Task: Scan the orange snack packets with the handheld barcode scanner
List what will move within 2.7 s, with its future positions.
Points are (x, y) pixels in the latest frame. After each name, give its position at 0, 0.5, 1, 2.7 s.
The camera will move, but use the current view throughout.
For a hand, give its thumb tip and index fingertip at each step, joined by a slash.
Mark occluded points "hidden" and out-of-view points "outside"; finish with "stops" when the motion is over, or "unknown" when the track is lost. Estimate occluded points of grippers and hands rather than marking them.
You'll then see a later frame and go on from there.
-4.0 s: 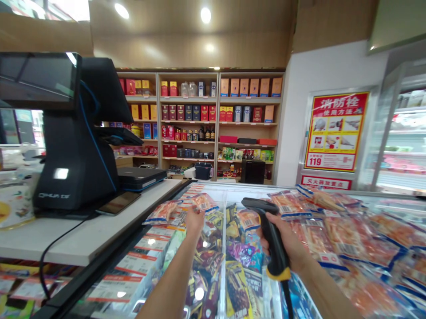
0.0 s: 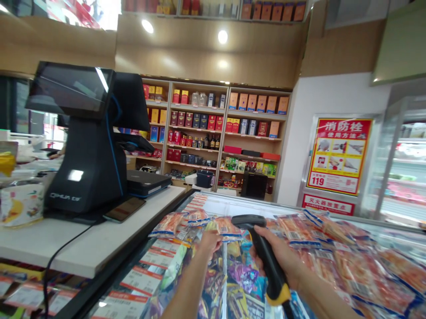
black and yellow handheld barcode scanner: (266, 256) (265, 257) (246, 260) (264, 238)
orange snack packet with blue edges: (227, 228) (218, 220) hidden (210, 214)
left hand: (220, 230)/(219, 230) (213, 223)/(211, 222) unknown
right hand: (256, 229)/(249, 241) (254, 228)/(248, 243) (238, 232)/(234, 252) (260, 228)/(258, 243)

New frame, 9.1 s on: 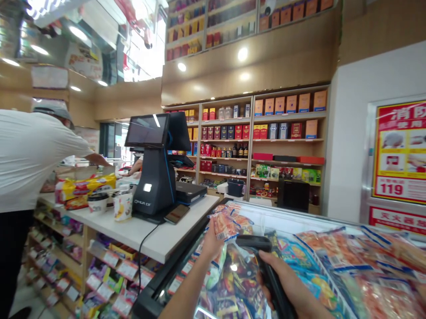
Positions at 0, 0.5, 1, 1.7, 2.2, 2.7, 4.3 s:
black and yellow handheld barcode scanner: hidden (288, 270) (333, 278) outside (388, 296) (303, 279) (374, 290)
orange snack packet with blue edges: (225, 225) (238, 241) (226, 239) (224, 237) (224, 237) hidden hidden
orange snack packet with blue edges: hidden hidden hidden (391, 304) (292, 256) (234, 238) (224, 229)
left hand: (224, 242)/(213, 216) (234, 251)/(231, 228) (224, 240)/(226, 228) outside/(355, 286) (292, 256)/(291, 255) (235, 237)/(233, 234) (281, 235)/(276, 232)

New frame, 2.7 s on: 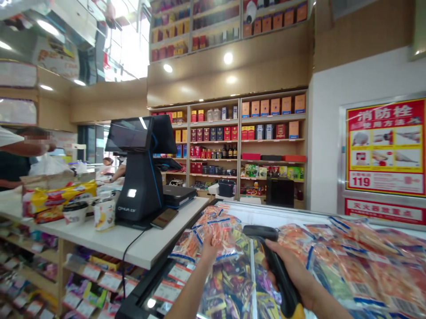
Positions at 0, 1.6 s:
black and yellow handheld barcode scanner: (277, 268) (335, 270)
orange snack packet with blue edges: (221, 237) (211, 230)
left hand: (221, 237)/(220, 234) (264, 231)/(260, 228)
right hand: (267, 241)/(266, 261) (322, 246)/(322, 261)

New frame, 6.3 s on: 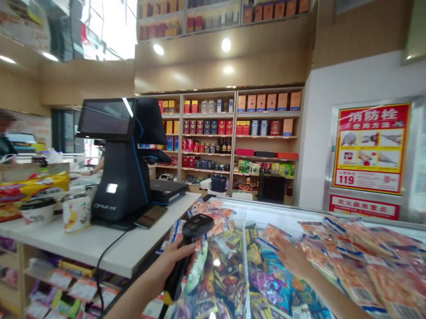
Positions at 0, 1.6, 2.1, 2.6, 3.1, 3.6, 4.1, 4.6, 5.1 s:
black and yellow handheld barcode scanner: (185, 252) (213, 283) (206, 291) (161, 303) (196, 297) (203, 293) (194, 293) (212, 273) (203, 291)
orange snack packet with blue edges: (274, 237) hidden hidden (218, 233) (221, 236) (221, 236) (221, 236) hidden hidden
orange snack packet with blue edges: hidden hidden hidden hidden hidden hidden (280, 250) (279, 233) (270, 222)
left hand: (196, 244)/(194, 252) (227, 278)/(224, 291) (223, 274)/(216, 286) (182, 285)/(177, 294) (212, 289)/(208, 296) (216, 290)/(214, 293) (208, 282)/(204, 286) (230, 267)/(224, 269) (223, 285)/(215, 292)

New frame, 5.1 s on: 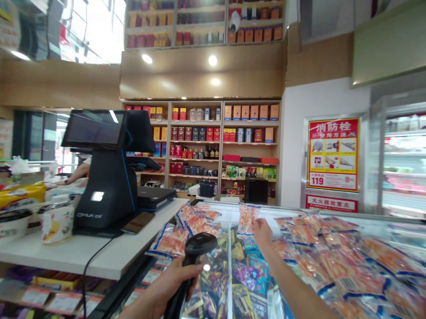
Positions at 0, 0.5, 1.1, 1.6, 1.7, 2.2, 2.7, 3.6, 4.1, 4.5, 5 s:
black and yellow handheld barcode scanner: (188, 270) (200, 262) (198, 268) (199, 258) (198, 257) (176, 260) (199, 235) (201, 255) (165, 253) (143, 260) (162, 268)
orange snack packet with blue edges: (248, 219) (248, 219) (247, 215) (248, 213) (249, 212) (236, 209) (242, 209) (242, 211) (224, 213) (203, 226) (206, 232)
left hand: (204, 264)/(198, 271) (212, 259)/(208, 263) (213, 263)/(209, 262) (213, 250)/(208, 255) (212, 249)/(206, 255) (191, 249)/(187, 252) (205, 235)/(199, 239) (212, 258)/(208, 257) (181, 249)/(175, 252) (161, 255)/(156, 256) (176, 266)/(173, 266)
right hand: (257, 221)/(255, 222) (255, 221)/(255, 222) (253, 219)/(254, 219) (254, 217)/(254, 217) (254, 216)/(255, 217) (241, 214)/(243, 214) (242, 213)/(244, 211) (248, 217)/(248, 213) (232, 218)/(232, 213) (204, 229)/(210, 215) (222, 234)/(226, 221)

